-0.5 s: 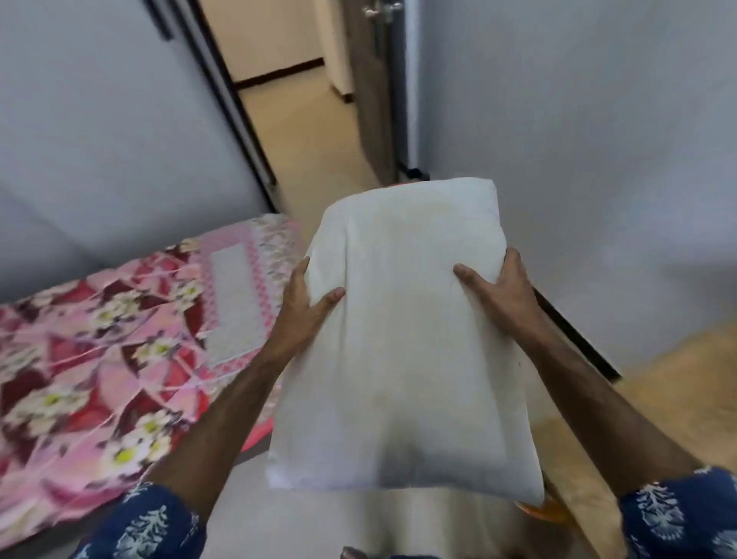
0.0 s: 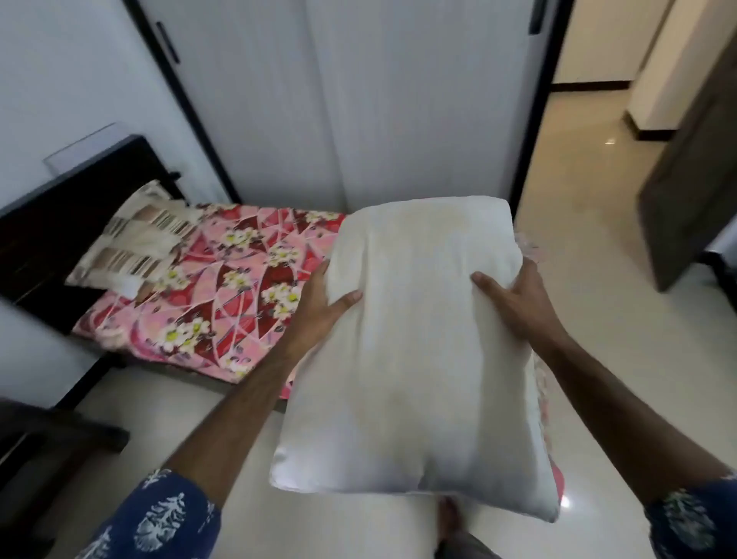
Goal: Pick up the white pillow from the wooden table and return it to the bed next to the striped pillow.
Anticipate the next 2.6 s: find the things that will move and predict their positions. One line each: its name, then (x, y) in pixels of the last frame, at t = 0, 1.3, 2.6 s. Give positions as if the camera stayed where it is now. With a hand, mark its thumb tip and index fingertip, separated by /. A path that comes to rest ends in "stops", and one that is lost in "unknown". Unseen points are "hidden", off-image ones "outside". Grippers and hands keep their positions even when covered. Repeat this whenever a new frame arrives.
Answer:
white pillow: (420, 352) (112, 256) (156, 236)
left hand: (363, 292)/(334, 261) (70, 232)/(64, 216) (140, 249)/(140, 236)
right hand: (481, 276)/(496, 262) (156, 237)/(180, 234) (168, 257)/(191, 244)

